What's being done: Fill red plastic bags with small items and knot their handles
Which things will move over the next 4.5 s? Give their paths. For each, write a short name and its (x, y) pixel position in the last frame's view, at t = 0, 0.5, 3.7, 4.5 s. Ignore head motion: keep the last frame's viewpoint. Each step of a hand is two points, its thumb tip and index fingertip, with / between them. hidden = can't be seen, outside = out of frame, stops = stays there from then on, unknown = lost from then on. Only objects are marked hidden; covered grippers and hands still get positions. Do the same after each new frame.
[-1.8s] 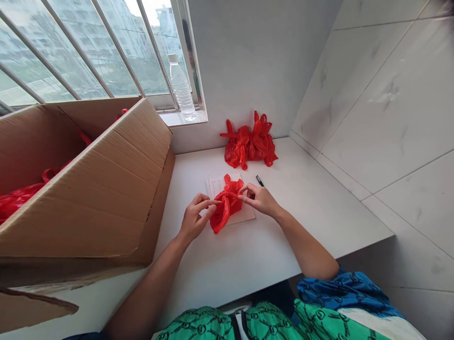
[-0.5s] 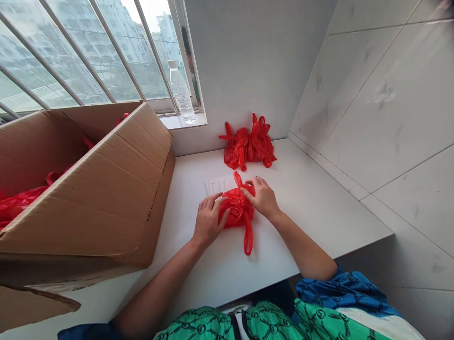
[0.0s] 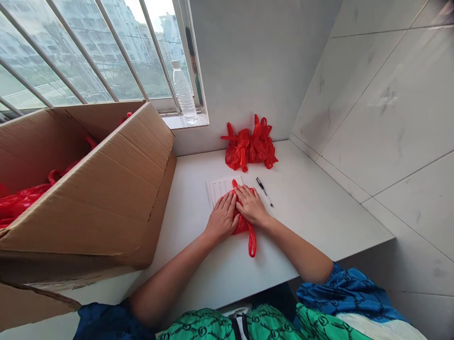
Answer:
right hand: (237, 202)/(234, 189) (236, 203)/(234, 190) (236, 195)/(237, 201) (268, 152)/(269, 153)

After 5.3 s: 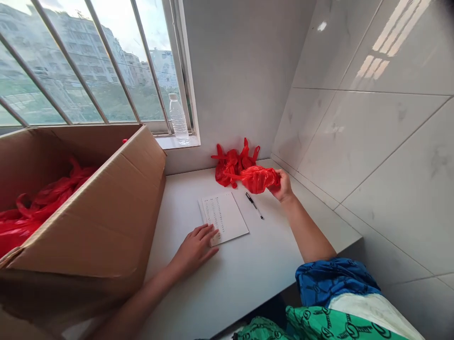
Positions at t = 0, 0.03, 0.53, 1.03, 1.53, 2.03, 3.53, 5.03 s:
red plastic bag of small items: (259, 178) (254, 180) (218, 215) (220, 213) (219, 213) (223, 215) (224, 221) (226, 220)
left hand: (216, 249)/(219, 232) (215, 244)/(217, 229) (193, 213)/(191, 205) (194, 204)/(194, 199) (213, 211)/(214, 213) (208, 213)/(210, 208) (222, 221)/(221, 207) (215, 211)/(218, 213)
right hand: (274, 171)/(271, 172) (270, 172)/(267, 174) (239, 199)/(241, 203) (233, 206)/(233, 201) (231, 210)/(229, 210) (241, 207)/(234, 203) (223, 218)/(222, 204) (238, 206)/(232, 205)

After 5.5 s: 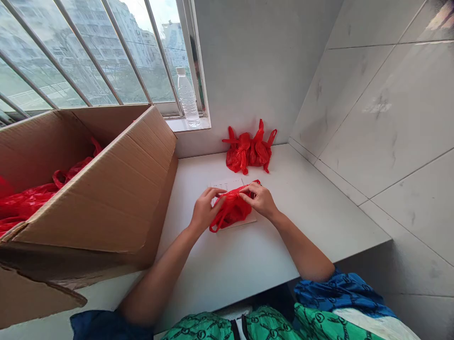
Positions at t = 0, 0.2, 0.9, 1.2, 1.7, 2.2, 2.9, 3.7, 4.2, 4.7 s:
left hand: (223, 197)/(225, 194) (229, 200)/(230, 201) (224, 198)/(224, 198) (207, 191)/(208, 185) (192, 196)/(194, 196) (205, 219)/(214, 226) (223, 223)/(216, 212) (222, 219)/(215, 218) (222, 215)/(218, 214) (223, 216)/(219, 198)
right hand: (241, 194)/(241, 195) (239, 195)/(239, 199) (239, 195)/(238, 195) (252, 185)/(251, 185) (275, 172)/(275, 171) (240, 210)/(239, 194) (253, 213)/(249, 202) (246, 194)/(246, 195) unknown

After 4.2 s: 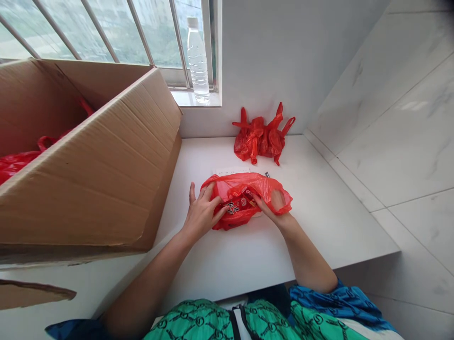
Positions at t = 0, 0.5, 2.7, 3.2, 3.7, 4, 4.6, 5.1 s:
small round white-topped item: hidden hidden hidden hidden (243, 193) (233, 205) stops
left hand: (227, 206)/(222, 204) (227, 207)/(225, 186) (222, 201)/(228, 203) (228, 208)/(231, 208) (228, 205)/(222, 179) (225, 202)/(227, 194) (224, 201)/(226, 198) (224, 202)/(227, 199)

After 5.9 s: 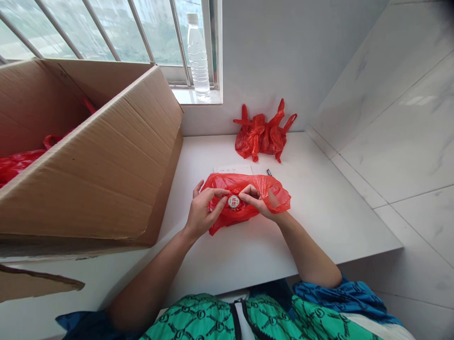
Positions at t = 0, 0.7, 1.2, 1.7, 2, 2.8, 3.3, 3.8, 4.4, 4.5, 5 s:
red plastic bag of small items: (240, 200) (240, 200) (240, 201) (241, 200) (242, 200) (240, 194) (231, 194) (233, 196) (232, 192) (230, 193) (235, 198)
small round white-topped item: (233, 201) (236, 199) (245, 195) (245, 195) hidden hidden hidden hidden hidden hidden hidden
left hand: (226, 198)/(229, 195) (224, 198)/(228, 192) (211, 196)/(212, 184) (214, 232)/(207, 234) (197, 203)/(193, 200) (225, 153)/(237, 144) (228, 168)/(224, 153) (234, 177)/(237, 165) (208, 157)/(206, 151) (205, 159)/(203, 155) (226, 187)/(228, 182)
right hand: (241, 195)/(242, 201) (240, 196)/(239, 200) (257, 200)/(250, 195) (280, 218)/(277, 211) (297, 172)/(298, 174) (233, 176)/(233, 144) (242, 154)/(232, 150) (234, 176)/(234, 174) (261, 220)/(262, 224) (266, 227)/(268, 231) (240, 213)/(245, 178)

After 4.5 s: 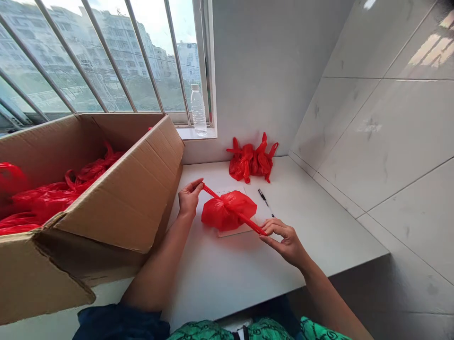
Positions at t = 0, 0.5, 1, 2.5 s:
left hand: (206, 182)/(204, 179) (225, 205)/(226, 201) (229, 209)/(228, 198) (221, 203)/(224, 205)
right hand: (261, 237)/(263, 241) (238, 228)/(240, 195) (230, 209)/(232, 190) (241, 201)/(234, 198)

